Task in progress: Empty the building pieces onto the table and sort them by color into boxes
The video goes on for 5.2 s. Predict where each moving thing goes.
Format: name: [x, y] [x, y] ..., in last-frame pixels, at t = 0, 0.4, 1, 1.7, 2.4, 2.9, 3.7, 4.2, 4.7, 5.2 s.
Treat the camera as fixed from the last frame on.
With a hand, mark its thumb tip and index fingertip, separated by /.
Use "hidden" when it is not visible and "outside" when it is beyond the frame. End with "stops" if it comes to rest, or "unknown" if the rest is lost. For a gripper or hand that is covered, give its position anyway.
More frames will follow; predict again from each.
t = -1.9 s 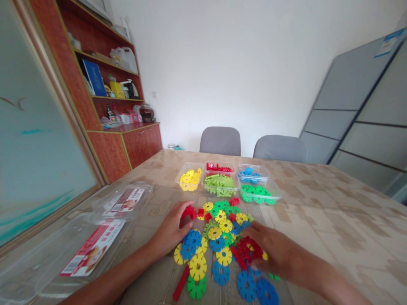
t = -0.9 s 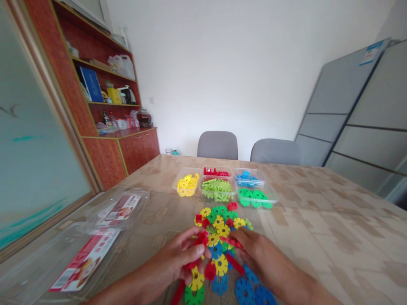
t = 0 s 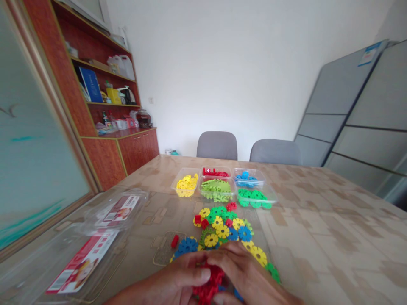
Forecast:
bunch of red building pieces: [209, 284] [202, 244] [215, 167] [222, 171] [218, 173] [222, 173] [223, 172] [221, 172] [223, 173] [218, 173]
left hand: [214, 272]/[225, 260] [206, 245]/[209, 233] [217, 159]/[217, 160] [221, 166]/[220, 164] [213, 172]/[213, 169] [219, 172]/[219, 170] [221, 173]/[221, 171] [216, 174]/[215, 171] [225, 170]/[226, 166] [222, 170]/[222, 167]
right hand: [211, 302]/[207, 272] [231, 247]/[222, 241] [231, 247]/[224, 253] [230, 249]/[222, 254] [228, 250]/[220, 255] [228, 251]/[219, 255] stops

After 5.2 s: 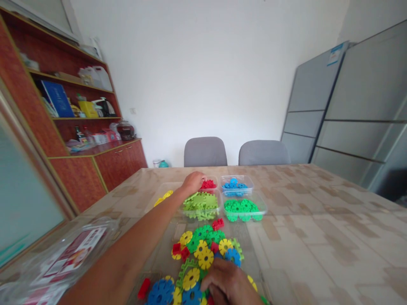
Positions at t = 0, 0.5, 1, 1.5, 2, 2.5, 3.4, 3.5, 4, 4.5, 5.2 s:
yellow snowflake discs: hidden hidden hidden hidden hidden hidden hidden hidden [243, 294] [243, 294] [236, 288]
blue snowflake disc: [162, 292] [162, 292] [162, 292] [162, 292] [162, 292] [162, 292] [162, 292] [162, 292] [162, 292] [162, 292] [156, 304]
left hand: [208, 181]/[208, 177] [183, 199]/[191, 199] [194, 206]/[200, 200] [187, 200]/[191, 205] [192, 207]/[200, 211] [194, 209]/[199, 212] [196, 212]/[201, 202] [195, 209]/[199, 202] [206, 218]/[215, 212] outside/[174, 288] outside/[153, 300]
right hand: [218, 288]/[202, 297] [219, 286]/[206, 294] [215, 288]/[205, 297] [215, 288]/[204, 298] [214, 289]/[203, 301] [211, 287]/[203, 300] [217, 276]/[212, 290] [218, 276]/[211, 289] [255, 276]/[251, 276] [245, 285]/[247, 276] [243, 279]/[245, 275]

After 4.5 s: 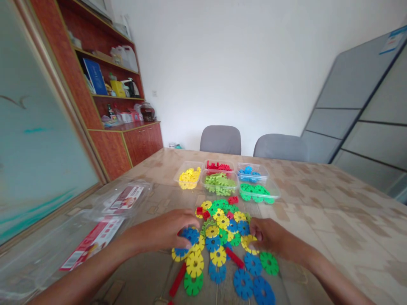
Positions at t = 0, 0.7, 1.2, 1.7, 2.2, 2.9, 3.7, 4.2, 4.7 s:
yellow snowflake discs: [251, 245] [248, 244] [247, 247] [225, 258] [222, 259] [222, 262] [222, 263] [217, 252] [211, 242]
yellow snowflake discs: [195, 264] [195, 264] [195, 264] [195, 264] [195, 264] [195, 264] [196, 280] [202, 258] [206, 251]
blue snowflake disc: [190, 236] [185, 242] [176, 227] [168, 239] [159, 252] [159, 252] hidden hidden hidden
blue snowflake disc: [182, 250] [182, 250] [182, 250] [177, 239] [158, 271] stops
left hand: [191, 245]/[201, 233] [176, 259]/[183, 239] [179, 236]/[179, 236] [178, 258]/[188, 241] [181, 238]/[181, 238] [184, 242]/[183, 241] [193, 299]/[205, 268] [200, 265]/[202, 258] [209, 248]/[210, 239]
right hand: [254, 245]/[256, 240] [252, 242]/[254, 239] [243, 247]/[246, 239] [229, 256]/[227, 256] [225, 256]/[222, 253] [229, 264]/[225, 257] [227, 265]/[222, 259] [220, 255]/[224, 249] [214, 245]/[219, 239]

